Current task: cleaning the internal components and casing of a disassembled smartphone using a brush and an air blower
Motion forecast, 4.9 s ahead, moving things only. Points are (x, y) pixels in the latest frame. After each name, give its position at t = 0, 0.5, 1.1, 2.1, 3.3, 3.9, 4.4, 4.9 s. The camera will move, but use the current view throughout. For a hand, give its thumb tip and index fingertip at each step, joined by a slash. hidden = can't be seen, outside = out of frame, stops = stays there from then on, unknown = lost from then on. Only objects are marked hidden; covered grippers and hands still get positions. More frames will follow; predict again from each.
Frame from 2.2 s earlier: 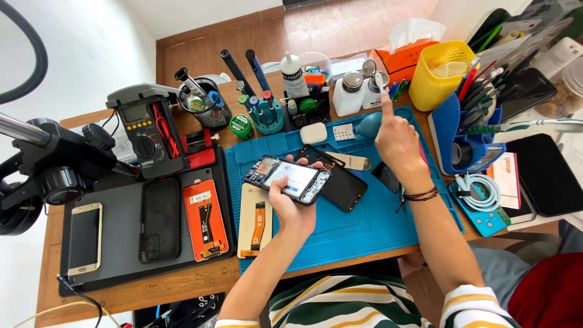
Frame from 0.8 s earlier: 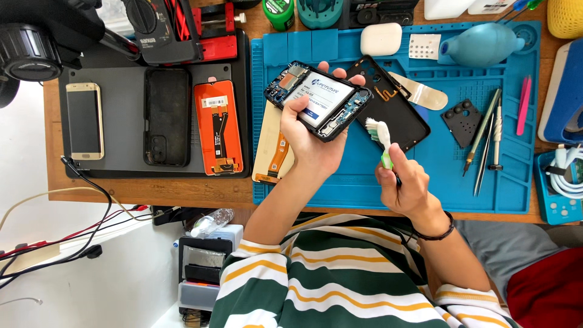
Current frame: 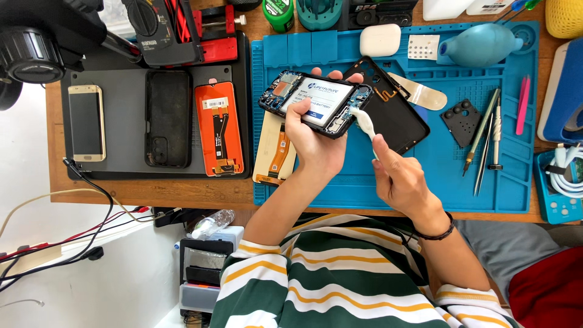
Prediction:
opened smartphone with exposed battery: (316, 102) (317, 102) (318, 104) (319, 102) (326, 101) stops
white and green toothbrush: (373, 144) (376, 138) (374, 146) (369, 152) (375, 154) (378, 156) (384, 150) (377, 154)
left hand: (311, 100)/(315, 66) (312, 100)/(319, 67) (312, 104)/(320, 70) (310, 105)/(325, 67) (318, 102)/(335, 67) (322, 100)/(344, 65) (321, 103)/(340, 68) (318, 103)/(338, 69)
right hand: (381, 163)/(377, 142) (383, 158)/(378, 136) (383, 164)/(372, 144) (383, 172)/(373, 152) (391, 170)/(379, 153) (390, 174)/(381, 156) (402, 167)/(389, 151) (394, 173)/(379, 155)

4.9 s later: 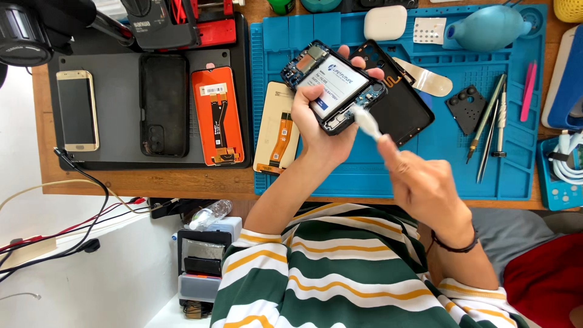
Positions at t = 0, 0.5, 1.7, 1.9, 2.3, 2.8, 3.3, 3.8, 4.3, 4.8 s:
opened smartphone with exposed battery: (333, 87) (339, 86) (345, 86) (344, 87) (343, 89) (338, 90) (334, 90) (333, 92) stops
white and green toothbrush: (382, 142) (388, 143) (451, 158) (424, 164) (397, 156) (386, 150) (377, 148) (382, 141) (454, 143) (445, 145)
left hand: (322, 88)/(343, 52) (330, 88)/(348, 52) (331, 87)/(363, 52) (329, 88)/(363, 53) (327, 89)/(358, 55) (323, 89)/(350, 57) (322, 90)/(342, 56) (321, 92)/(340, 59) (322, 91)/(344, 63) (323, 93)/(348, 64)
right hand: (399, 161)/(385, 142) (403, 164)/(393, 145) (439, 177)/(463, 150) (420, 184)/(434, 158) (399, 181)/(406, 153) (391, 172)/(391, 150) (394, 171)/(381, 151) (400, 164)/(388, 142) (443, 170)/(471, 132) (441, 171)/(463, 128)

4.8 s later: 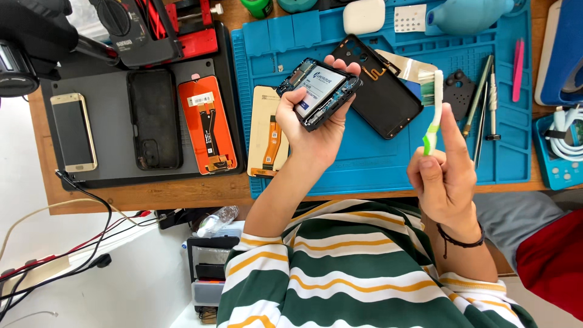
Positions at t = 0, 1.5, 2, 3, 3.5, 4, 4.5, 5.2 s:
white and green toothbrush: (432, 132) (371, 172) (375, 145) (365, 135) (369, 147) (373, 142) (368, 159) (372, 150)
left hand: (306, 91)/(329, 59) (298, 87)/(317, 54) (298, 89)/(319, 56) (300, 74)/(309, 59) (300, 95)/(317, 55) (306, 77)/(313, 67) (303, 100)/(324, 52) (307, 97)/(330, 59)
right hand: (429, 160)/(448, 114) (389, 193)/(373, 160) (382, 166)/(382, 137) (381, 158)/(364, 127) (384, 163)/(374, 139) (388, 160)/(370, 129) (383, 175)/(371, 151) (386, 172)/(380, 146)

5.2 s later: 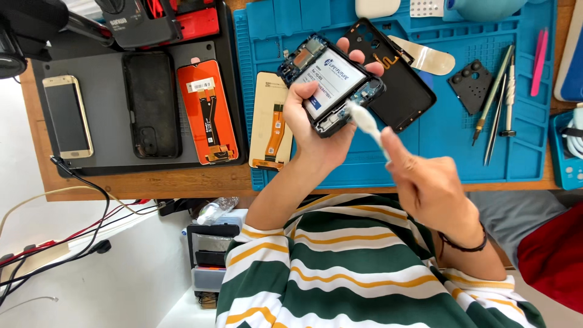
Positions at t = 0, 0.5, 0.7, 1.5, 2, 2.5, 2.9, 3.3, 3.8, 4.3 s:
white and green toothbrush: (382, 144) (379, 152) (377, 148) (381, 148) (387, 140) (375, 146) (418, 140) (435, 158) (383, 149) (387, 171)
left hand: (315, 85)/(342, 45) (316, 87)/(342, 40) (314, 87)/(341, 42) (328, 84)/(353, 47) (324, 86)/(352, 51) (319, 81)/(348, 44) (310, 87)/(337, 44) (314, 90)/(345, 48) (313, 93)/(342, 51) (307, 91)/(328, 46)
right hand: (395, 167)/(391, 140) (392, 172)/(384, 146) (392, 170)/(385, 144) (388, 172)/(388, 145) (396, 161)/(397, 137) (388, 168)/(383, 142) (421, 159)/(429, 137) (427, 175)/(448, 147) (395, 167)/(392, 144) (397, 185)/(396, 164)

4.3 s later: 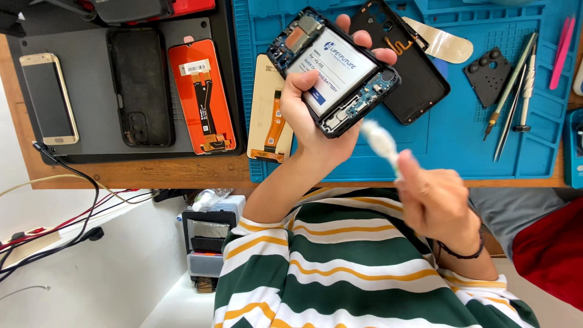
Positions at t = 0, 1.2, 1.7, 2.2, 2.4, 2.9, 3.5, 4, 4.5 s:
opened smartphone with exposed battery: (333, 71) (323, 73) (329, 73) (329, 76) (334, 72) (338, 73) (345, 75) (345, 74) (351, 76)
white and green toothbrush: (396, 166) (421, 145) (370, 163) (380, 153) (390, 148) (427, 132) (419, 153) (412, 154) (417, 158)
left hand: (316, 77)/(342, 25) (310, 79)/(330, 23) (316, 79)/(334, 27) (315, 79)/(334, 32) (317, 60)/(327, 29) (322, 75)/(350, 29) (325, 74)/(367, 32) (324, 74)/(367, 30) (331, 75)/(373, 34)
right hand: (406, 181)/(407, 159) (422, 166)/(432, 136) (381, 175)/(377, 155) (395, 166)/(389, 146) (402, 166)/(390, 138) (428, 153)/(438, 125) (418, 173)/(431, 148) stops

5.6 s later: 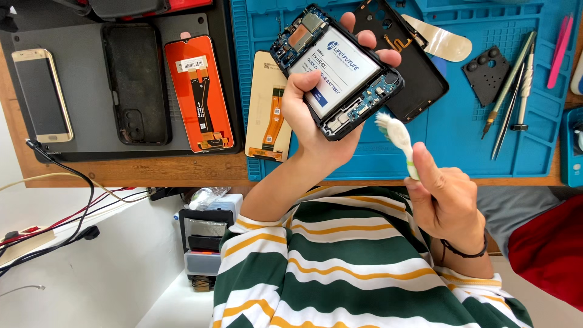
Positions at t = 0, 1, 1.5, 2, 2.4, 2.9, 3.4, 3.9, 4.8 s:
opened smartphone with exposed battery: (336, 72) (341, 76) (332, 68) (337, 69) (335, 70) (330, 68) (328, 70) (326, 69) (320, 48)
white and green toothbrush: (411, 161) outside outside outside outside outside outside outside (399, 124)
left hand: (321, 78)/(348, 23) (333, 75)/(359, 30) (325, 63)/(347, 21) (333, 69)/(356, 22) (330, 69)/(354, 22) (322, 63)/(343, 20) (321, 66)/(340, 21) (318, 64)/(340, 21) (304, 47)/outside
right hand: (410, 181)/(417, 152) outside outside outside outside outside outside outside (405, 146)/(406, 118)

